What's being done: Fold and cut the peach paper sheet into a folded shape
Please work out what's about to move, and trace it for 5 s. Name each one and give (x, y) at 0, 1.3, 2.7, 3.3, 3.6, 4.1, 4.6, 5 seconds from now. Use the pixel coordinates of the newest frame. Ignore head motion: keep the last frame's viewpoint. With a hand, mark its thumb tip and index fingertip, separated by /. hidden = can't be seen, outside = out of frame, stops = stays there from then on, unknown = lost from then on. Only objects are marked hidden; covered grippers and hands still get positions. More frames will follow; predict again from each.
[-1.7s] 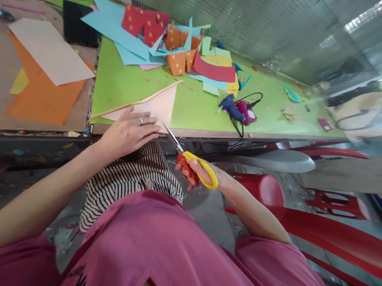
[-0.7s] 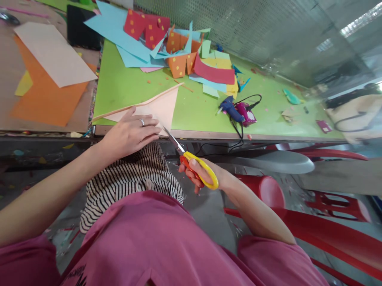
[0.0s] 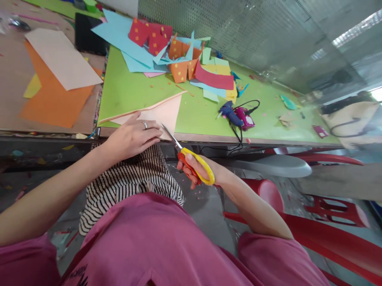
folded peach paper: (154, 115) (151, 114) (153, 116) (151, 117) (155, 115) (153, 113) (153, 123) (153, 122)
red and yellow scissors: (186, 156) (178, 146) (176, 143) (177, 143) (210, 128) (200, 106) stops
left hand: (159, 138)/(161, 137) (160, 138)/(160, 138) (159, 140)/(163, 139) (159, 140)/(163, 140) (157, 137)/(160, 133) (140, 127)/(140, 123) (149, 145)/(148, 131) (157, 148)/(152, 130)
right hand: (181, 151)/(178, 168) (170, 135)/(174, 155) (168, 128)/(174, 153) (170, 129)/(177, 154) (195, 136)/(205, 137) (178, 127)/(176, 110) (160, 135)/(158, 136) (159, 119)/(161, 116)

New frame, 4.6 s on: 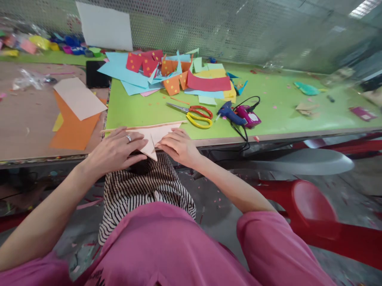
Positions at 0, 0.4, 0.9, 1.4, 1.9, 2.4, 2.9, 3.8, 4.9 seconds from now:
left hand: (147, 156)/(147, 144) (155, 158)/(151, 142) (153, 157)/(152, 141) (149, 148)/(151, 148) (143, 131)/(142, 126) (149, 134)/(149, 136) (146, 138)/(148, 139) (145, 141)/(149, 141) (145, 136)/(149, 131)
right hand: (157, 146)/(157, 147) (156, 131)/(158, 128) (155, 131)/(157, 134) (155, 131)/(156, 134) (153, 131)/(155, 134) (154, 129)/(154, 134) (155, 138)/(154, 134) (157, 140)/(153, 139) (160, 141)/(153, 137)

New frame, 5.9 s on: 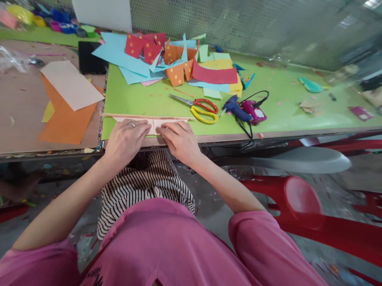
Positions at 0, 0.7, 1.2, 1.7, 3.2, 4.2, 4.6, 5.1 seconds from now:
folded peach paper: (153, 125) (154, 124) (153, 123) (153, 123) (152, 124) (153, 127) (155, 123) (157, 117)
left hand: (148, 128)/(151, 128) (150, 130)/(154, 130) (159, 146)/(156, 129) (163, 162)/(158, 130) (151, 162)/(149, 132) (147, 125)/(148, 128) (148, 126)/(145, 129) (154, 123)/(151, 124)
right hand: (162, 134)/(155, 130) (159, 133)/(155, 130) (159, 134)/(156, 130) (161, 138)/(158, 127) (151, 141)/(152, 134) (159, 132)/(159, 131) (159, 129)/(159, 127) (158, 122)/(158, 126)

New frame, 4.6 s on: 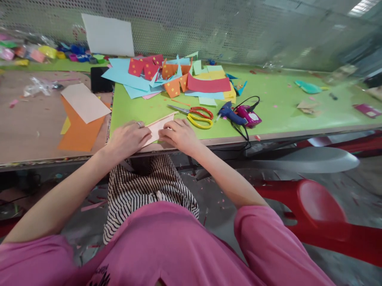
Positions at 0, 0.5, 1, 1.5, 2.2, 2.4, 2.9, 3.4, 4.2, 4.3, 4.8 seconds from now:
left hand: (149, 134)/(146, 137) (154, 131)/(152, 132) (156, 131)/(152, 131) (152, 134)/(153, 136) (152, 128)/(153, 127) (151, 127)/(153, 128) (146, 123)/(149, 125) (149, 129)/(149, 122) (150, 130)/(149, 131) (149, 130)/(150, 129) (150, 131)/(154, 129)
right hand: (159, 136)/(159, 134) (157, 130)/(158, 133) (159, 128)/(158, 131) (160, 131)/(160, 134) (161, 129)/(164, 133) (159, 130)/(162, 132) (157, 130)/(163, 133) (158, 130)/(162, 132) (160, 126)/(160, 128) stops

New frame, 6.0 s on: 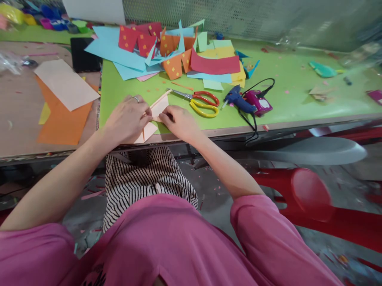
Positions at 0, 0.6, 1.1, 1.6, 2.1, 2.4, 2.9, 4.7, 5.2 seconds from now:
folded peach paper: (153, 114) (153, 117) (153, 116) (157, 115) (157, 115) (154, 116) (153, 116) (141, 123) (137, 124)
left hand: (150, 114)/(150, 118) (149, 115)/(147, 118) (149, 115)/(146, 118) (151, 117)/(153, 121) (152, 127)/(151, 130) (141, 123)/(152, 122) (159, 137)/(158, 125) (139, 140)/(136, 130) (135, 135)/(130, 135)
right hand: (160, 113)/(162, 121) (158, 119)/(161, 123) (158, 120)/(161, 122) (162, 120)/(163, 119) (167, 128)/(156, 127) (167, 129)/(155, 125) (167, 128)/(156, 124) (154, 127)/(149, 122) (146, 124)/(141, 129)

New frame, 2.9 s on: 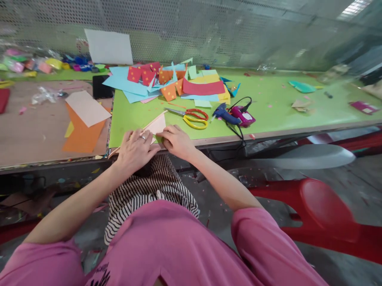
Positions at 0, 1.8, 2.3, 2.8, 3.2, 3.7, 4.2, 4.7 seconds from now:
folded peach paper: (153, 130) (143, 135) (140, 135) (140, 134) (141, 135) stops
left hand: (158, 146)/(157, 137) (141, 148)/(139, 141) (137, 144)/(134, 145) (132, 137)/(131, 141) (130, 136)/(131, 139) (133, 136)/(131, 140) (131, 135)/(128, 139) (130, 136)/(133, 135)
right hand: (164, 139)/(156, 136) (153, 138)/(150, 134) (147, 136)/(143, 140) (143, 135)/(142, 137) (141, 134)/(141, 136) (140, 134)/(142, 136) stops

